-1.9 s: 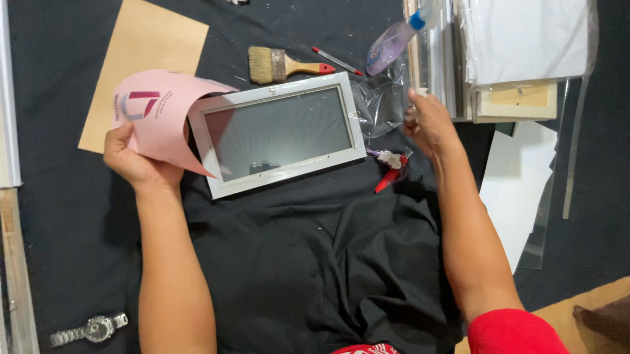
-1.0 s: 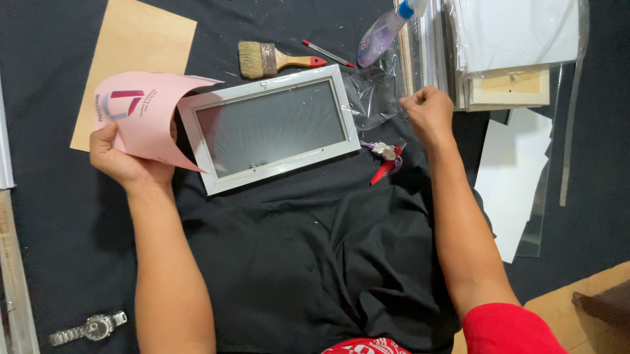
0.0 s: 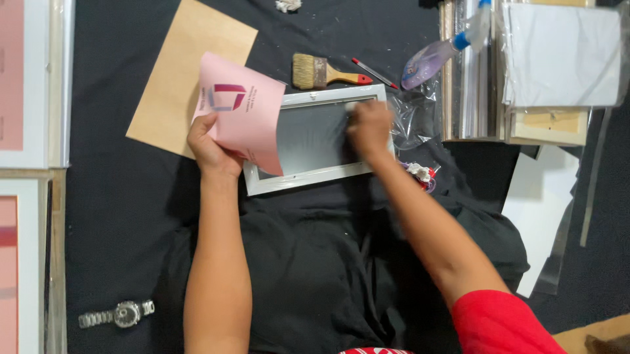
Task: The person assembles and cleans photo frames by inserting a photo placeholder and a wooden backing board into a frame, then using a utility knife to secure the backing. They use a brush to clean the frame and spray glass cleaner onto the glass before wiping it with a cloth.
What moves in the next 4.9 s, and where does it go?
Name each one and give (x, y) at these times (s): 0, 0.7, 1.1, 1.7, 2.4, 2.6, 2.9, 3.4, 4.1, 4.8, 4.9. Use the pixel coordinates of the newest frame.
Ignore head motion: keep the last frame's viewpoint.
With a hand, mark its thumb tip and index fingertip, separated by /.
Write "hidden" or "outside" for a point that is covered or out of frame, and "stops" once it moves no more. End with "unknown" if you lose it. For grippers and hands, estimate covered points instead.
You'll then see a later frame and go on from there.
pink photo placeholder sheet: (243, 110) (227, 114) (273, 140) (318, 150) (318, 133) stops
crumpled white wiping tissue: (351, 106) (361, 137) (443, 183) stops
left hand: (212, 104)/(219, 95) (193, 112)/(195, 93) (244, 142)/(255, 106) (282, 134)/(296, 112) (262, 134)/(242, 116) (263, 136)/(226, 116) (269, 142)/(230, 115) (278, 146)/(234, 114) (258, 128)/(232, 117) (286, 146)/(236, 111) (285, 147)/(236, 111)
right hand: (358, 121)/(356, 118) (369, 142)/(369, 144) (419, 145)/(438, 130) (372, 144)/(373, 142) (378, 140)/(385, 127) (361, 154)/(361, 129) (357, 159)/(355, 137) stops

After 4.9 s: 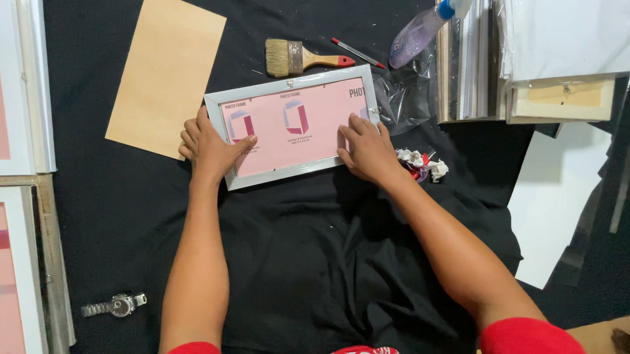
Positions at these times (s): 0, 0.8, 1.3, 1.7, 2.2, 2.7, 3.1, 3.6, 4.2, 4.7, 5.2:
clear plastic sheet: (405, 98) (405, 98) (405, 98) (401, 99) (403, 98) (402, 99) (402, 91) (301, 126) (295, 122) (298, 127) (298, 129)
left hand: (256, 141)/(204, 106) (256, 138)/(204, 106) (254, 136)/(206, 107) (250, 132)/(207, 108) (236, 125)/(204, 112) (237, 125)/(206, 112) (230, 117)/(200, 108) (275, 132)/(260, 127) (243, 134)/(238, 135) (234, 132)/(213, 141) (246, 142)/(210, 136)
right hand: (339, 152)/(340, 128) (411, 108)/(436, 124) (416, 107)/(423, 113) (415, 103)/(419, 108) (431, 93)/(432, 92) (426, 93)/(423, 99) (393, 96)/(397, 81) (343, 135)/(337, 124) (352, 139)/(351, 124) (371, 126)/(384, 119) (362, 137)/(381, 133)

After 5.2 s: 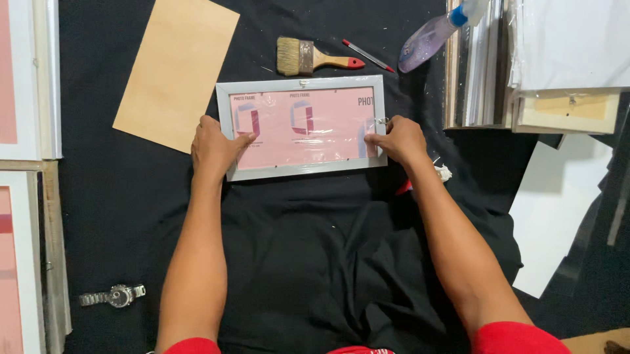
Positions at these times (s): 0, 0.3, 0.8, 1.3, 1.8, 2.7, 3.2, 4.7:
wooden backing board: (177, 71) (177, 71) (178, 68) (183, 70) (165, 51) (324, 111) (311, 114) (336, 120)
white photo frame with glass: (302, 128) (302, 128) (318, 142) (318, 142) (318, 142) (318, 142) (318, 142) (305, 127)
left hand: (253, 138)/(218, 131) (250, 139)/(218, 130) (191, 118)/(123, 125) (204, 134)/(124, 98) (132, 92)/(121, 105) (241, 140)/(230, 140) (237, 112)/(213, 85) (256, 129)/(221, 112)
right hand: (368, 138)/(387, 135) (370, 125)/(387, 133) (370, 128)/(389, 134) (374, 126)/(389, 127) (380, 118)/(401, 109) (450, 80)/(403, 89) (385, 103)/(386, 102) (383, 117)/(403, 113)

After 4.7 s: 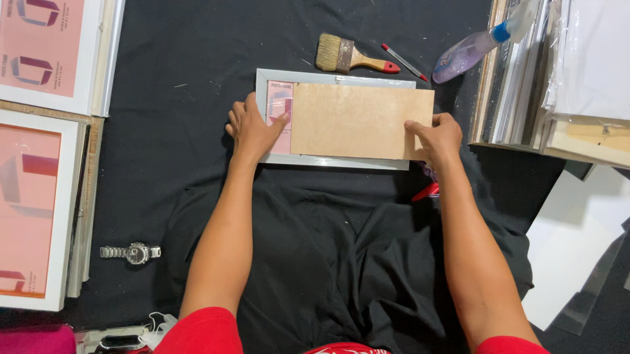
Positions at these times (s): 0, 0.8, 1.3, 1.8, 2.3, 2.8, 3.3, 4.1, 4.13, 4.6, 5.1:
wooden backing board: (362, 122) (347, 121) (344, 121) (339, 120) stops
left hand: (287, 118)/(256, 97) (290, 122)/(256, 96) (289, 123)/(253, 96) (284, 120)/(254, 94) (282, 120)/(256, 94) (332, 142)/(327, 100) (367, 154)/(379, 129) (360, 149)/(372, 132) (360, 149)/(372, 132) (365, 156)/(368, 132) (263, 135)/(243, 129)
right hand: (409, 124)/(429, 124) (395, 123)/(422, 115) (390, 127)/(416, 126) (381, 139)/(405, 126) (384, 139)/(407, 118) (390, 132)/(409, 108) (379, 161)/(369, 177) (370, 155)/(359, 171) (370, 155)/(359, 171) (394, 151)/(397, 160) (393, 134)/(417, 133)

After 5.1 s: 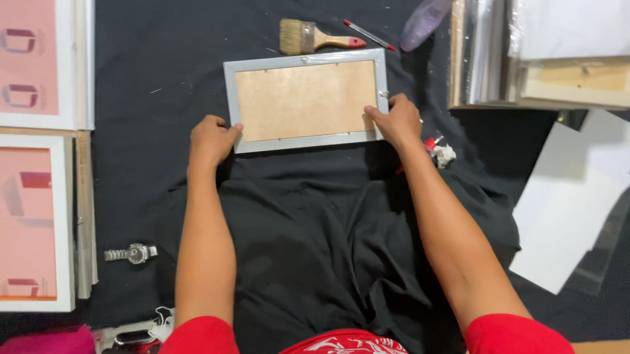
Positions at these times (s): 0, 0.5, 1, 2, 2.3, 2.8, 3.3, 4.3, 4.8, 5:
paintbrush with red-tipped handle: (315, 38) (315, 38) (315, 38) (315, 38) (314, 36) (321, 22) (392, 137) (406, 139) stops
left hand: (240, 128)/(222, 125) (246, 122)/(229, 132) (246, 127)/(228, 136) (249, 123)/(231, 142) (230, 94)/(218, 112) (246, 106)/(228, 106) (337, 156)/(340, 114) (353, 155)/(349, 125) stops
right hand: (365, 108)/(392, 104) (364, 113)/(389, 106) (365, 115)/(389, 106) (365, 105)/(389, 89) (351, 47)/(350, 29) (351, 18)/(360, 9) (356, 125)/(359, 121) (357, 141)/(361, 137) (354, 134)/(358, 135) (353, 133)/(358, 135)

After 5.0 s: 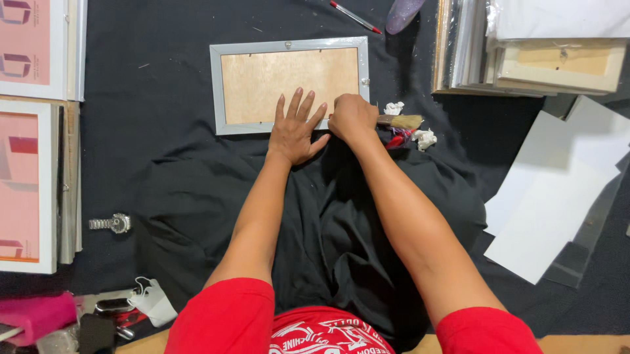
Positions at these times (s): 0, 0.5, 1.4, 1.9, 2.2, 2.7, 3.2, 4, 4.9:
paintbrush with red-tipped handle: (380, 120) (378, 121) (384, 115) (411, 142) (405, 151) (395, 157) (351, 126) (357, 114) (302, 118)
left hand: (331, 135)/(327, 104) (331, 133)/(326, 102) (324, 142)/(320, 107) (325, 142)/(319, 108) (328, 138)/(319, 107) (383, 225)/(360, 210) (314, 207)/(312, 173) (335, 185)/(325, 161) (249, 100)/(207, 72)
right hand: (331, 114)/(336, 117) (337, 108)/(338, 108) (339, 110)/(343, 109) (359, 114)/(361, 106) (350, 123)/(353, 115) (346, 129)/(347, 122) (304, 108)/(307, 104) (315, 97)/(316, 90) (265, 120)/(269, 119)

